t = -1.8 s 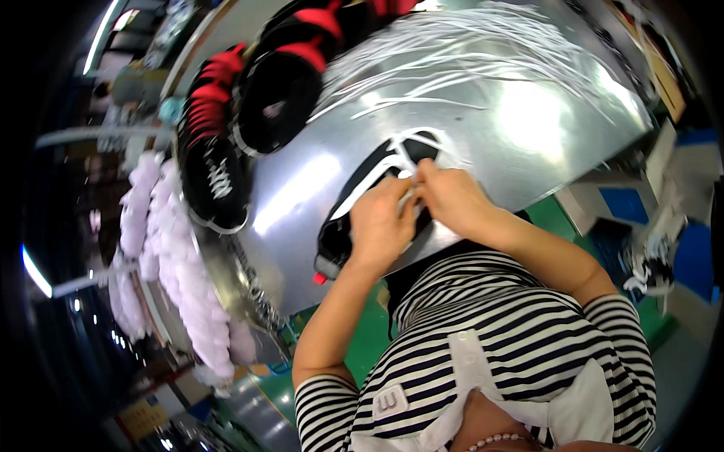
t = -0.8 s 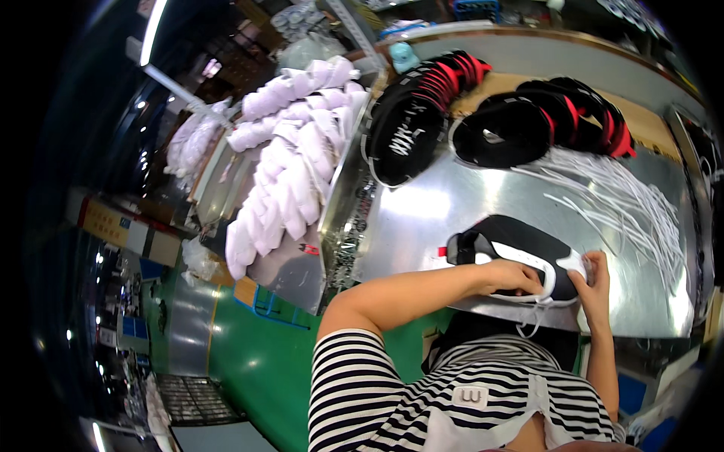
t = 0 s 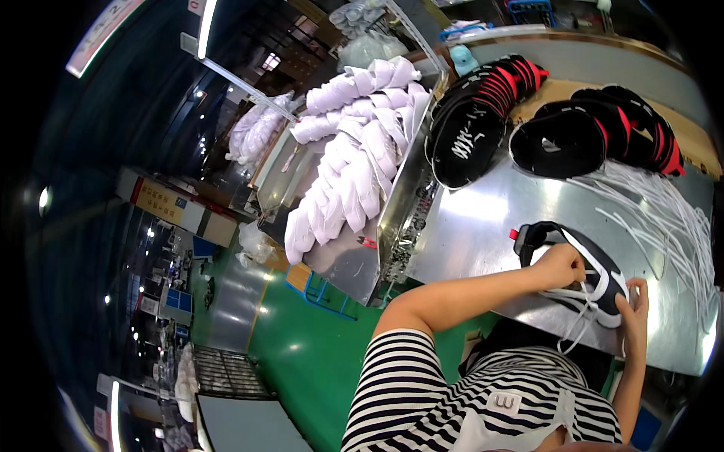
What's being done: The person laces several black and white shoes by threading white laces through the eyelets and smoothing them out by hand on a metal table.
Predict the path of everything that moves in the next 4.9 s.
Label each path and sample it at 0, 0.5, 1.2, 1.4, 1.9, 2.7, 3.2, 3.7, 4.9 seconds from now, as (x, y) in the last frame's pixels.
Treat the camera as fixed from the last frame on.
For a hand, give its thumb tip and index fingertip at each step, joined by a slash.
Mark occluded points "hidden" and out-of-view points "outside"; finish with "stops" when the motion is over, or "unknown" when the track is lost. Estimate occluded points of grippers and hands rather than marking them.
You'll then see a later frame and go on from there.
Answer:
black and white shoe upper: (583, 269) (595, 275) (620, 248) (606, 249) (593, 263) (591, 281) (588, 290) (587, 290) (599, 293)
white shoelace: (583, 303) (500, 250) (621, 285) (616, 284) (597, 304) (593, 325) (597, 316) (607, 288) (608, 310)
small metal lacing hook: (633, 296) (654, 286) (630, 273) (635, 269) (616, 285) (620, 277) (622, 273) hidden hidden
left hand: (580, 279)/(577, 278) (376, 204)/(370, 201) (624, 262)/(626, 258) (589, 246)/(584, 236) (602, 274)/(597, 284) (600, 294)/(596, 303) (595, 292)/(596, 279) (548, 278)/(552, 271) (586, 314)/(588, 307)
right hand: (618, 299)/(627, 282) (642, 292)/(648, 279) (619, 270)/(620, 262) (624, 264)/(623, 261) (606, 285)/(618, 268) (603, 290)/(612, 282) (621, 277)/(621, 270) (620, 269)/(627, 262) (608, 329)/(613, 321)

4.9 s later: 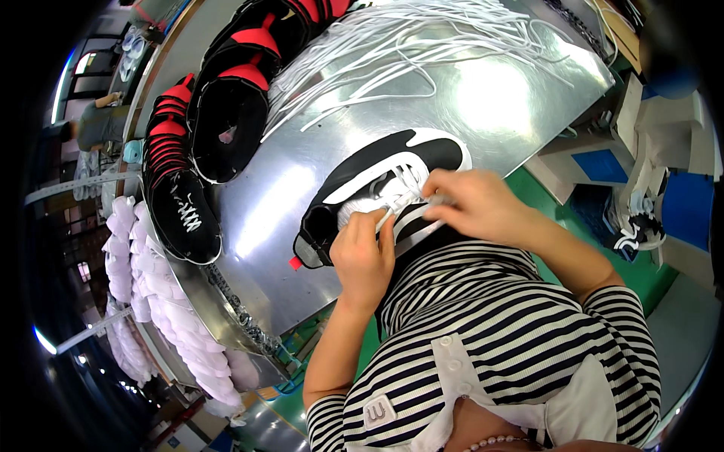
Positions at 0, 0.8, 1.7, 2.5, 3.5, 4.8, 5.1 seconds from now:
black and white shoe upper: (379, 192) (377, 210) (391, 192) (380, 189) (362, 167) (374, 170) (375, 170)
white shoelace: (407, 192) (408, 202) (405, 222) (398, 188) (400, 168) (396, 155) (398, 154)
small metal lacing hook: hidden (393, 142) hidden (438, 172) (433, 179) (432, 178) (422, 181)
left hand: (391, 221)/(383, 216) (399, 233)/(382, 218) (393, 216)/(379, 199) (358, 225)/(333, 206) (392, 201)/(390, 190) (394, 186)/(378, 183) (397, 187)/(381, 184)
right hand: (429, 206)/(427, 193) (377, 165)/(364, 153) (395, 208)/(393, 187) (425, 186)/(428, 164) (408, 196)/(410, 193) (431, 185)/(435, 173) (426, 186)/(432, 181)

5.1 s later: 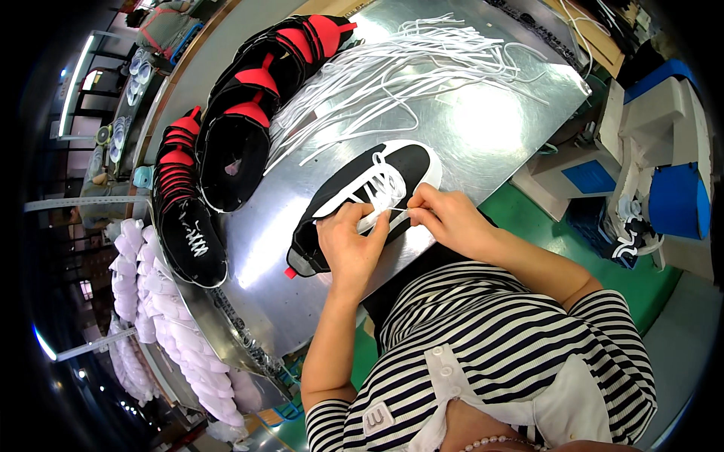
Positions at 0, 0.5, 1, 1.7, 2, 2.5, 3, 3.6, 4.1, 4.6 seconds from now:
black and white shoe upper: (365, 201) (369, 207) (370, 207) (356, 209) (346, 211) (353, 212) (367, 215) (364, 226) stops
white shoelace: (385, 185) (382, 191) (383, 190) (377, 212) (367, 220) (375, 217) (394, 201) (388, 223) (389, 227) (392, 229)
small metal lacing hook: (407, 209) (401, 210) (411, 210) (469, 179) (434, 183) (369, 193) (460, 19) (396, 188) (382, 189) (387, 189)
left hand: (385, 216)/(371, 214) (392, 219)/(378, 220) (391, 218)/(376, 219) (376, 232)/(369, 233) (377, 235)/(372, 233) (384, 237)/(378, 233) (389, 242)/(382, 236) (357, 225)/(333, 206) (377, 215)/(349, 206) (374, 222)/(349, 207)
right hand: (411, 213)/(417, 208) (405, 214)/(403, 207) (419, 213)/(416, 206) (459, 184)/(453, 168) (386, 219)/(368, 209) (364, 203)/(353, 195) (430, 33)/(423, 21) (387, 213)/(383, 210) (375, 203)/(374, 195) (396, 211)/(393, 202)

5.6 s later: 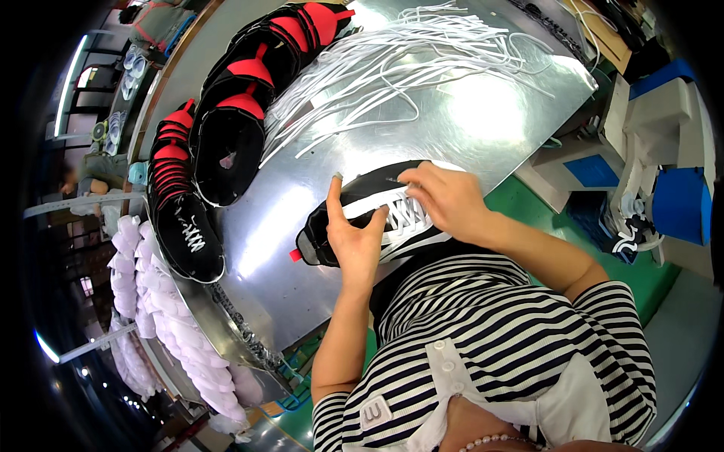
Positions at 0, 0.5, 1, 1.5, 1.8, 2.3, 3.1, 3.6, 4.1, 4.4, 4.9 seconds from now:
black and white shoe upper: (385, 212) (386, 213) (390, 194) (376, 184) (370, 198) (366, 197) (378, 207) (376, 220) (373, 228) (371, 224) (363, 230)
white shoelace: (403, 215) (395, 214) (391, 214) (388, 184) (380, 197) (375, 194) (394, 197) (392, 219) (383, 229) (378, 224) (374, 235)
small metal lacing hook: (398, 181) (391, 220) (428, 312) (445, 201) (416, 206) (407, 197) (435, 185) (401, 171) (401, 185) (410, 184) (415, 187)
left hand: (383, 208)/(341, 179) (387, 213)/(361, 184) (360, 178)/(353, 170) (364, 203)/(340, 182) (379, 225)/(366, 212) (385, 215)/(367, 207) (391, 228)/(383, 211) (393, 259)/(369, 267) (387, 239)/(359, 228) (377, 223)/(348, 197) (371, 278)/(350, 264)
right hand: (409, 194)/(405, 181) (405, 214)/(394, 209) (415, 313)/(405, 313) (416, 215)/(413, 209) (391, 214)/(396, 208) (394, 204)/(398, 191) (425, 193)/(426, 190) (385, 180)/(387, 166) (391, 197)/(391, 188) (403, 195)/(405, 187) (405, 205)/(401, 193)

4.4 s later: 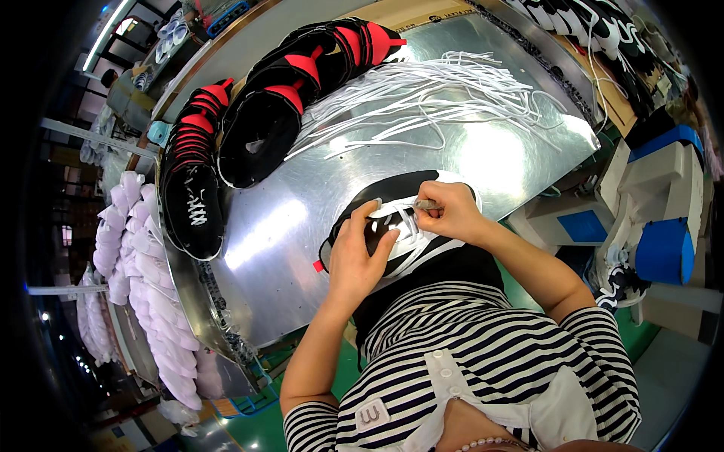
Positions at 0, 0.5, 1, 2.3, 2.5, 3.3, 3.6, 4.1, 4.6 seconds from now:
black and white shoe upper: (398, 224) (386, 229) (378, 238) (191, 224) stops
white shoelace: (407, 223) (405, 229) (392, 216) (189, 217) (196, 217) stops
black and white shoe upper: (259, 138) (259, 138) (259, 138) (259, 138) (267, 136) (342, 219) (334, 220) (324, 240) (335, 216)
white shoelace: hidden hidden hidden (367, 146) (345, 133) (659, 338) (432, 232) (389, 229) (394, 228)
small metal lacing hook: (427, 205) (432, 207) (433, 218) (378, 139) (341, 134) (384, 169) (401, 183) (382, 190) (395, 195)
left hand: (392, 232)/(370, 203) (371, 286)/(351, 269) (360, 267)/(352, 250) (230, 196)/(213, 182) (249, 181)/(231, 181) (419, 226)/(418, 205) (319, 230)/(308, 221) (348, 197)/(365, 205) (360, 206)/(378, 202)
right hand: (418, 213)/(421, 207) (420, 222)/(418, 210) (420, 236)/(423, 225) (372, 143)/(375, 135) (330, 146)/(333, 142) unknown

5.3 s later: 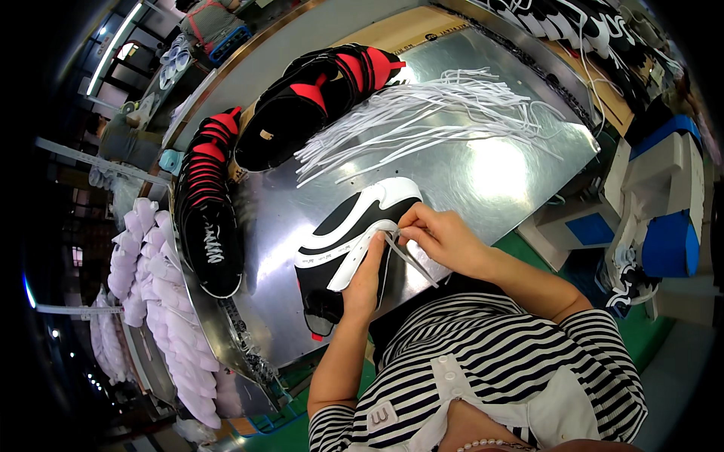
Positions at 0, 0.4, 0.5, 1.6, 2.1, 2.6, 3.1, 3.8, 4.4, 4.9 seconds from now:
black and white shoe upper: (353, 249) (353, 252) (355, 251) (352, 235) (296, 190) (373, 243) (376, 247) (382, 231) (370, 238) (368, 243)
white shoelace: (407, 255) (407, 258) (409, 257) (395, 246) (372, 232) (427, 242) (421, 226) (408, 192) (405, 235) (396, 255)
small metal lacing hook: (403, 232) (404, 233) (406, 232) (428, 169) (477, 292) (443, 217) (405, 191) (415, 219) (441, 227) (434, 202)
left hand: (379, 236)/(379, 226) (381, 239)/(382, 229) (383, 241)/(384, 230) (374, 257)/(366, 244) (300, 230)/(292, 220) (384, 262)/(378, 250) (399, 227)/(388, 229) (392, 215)/(384, 225) (386, 254)/(386, 244) (377, 263)/(386, 264)
right hand: (406, 233)/(405, 228) (409, 234)/(408, 230) (409, 234)/(409, 230) (406, 184)/(409, 177) (472, 300)/(472, 294) (425, 232)/(422, 225) (394, 197)/(396, 190) (420, 226)/(425, 221) (447, 238)/(444, 222) (414, 227)/(421, 192)

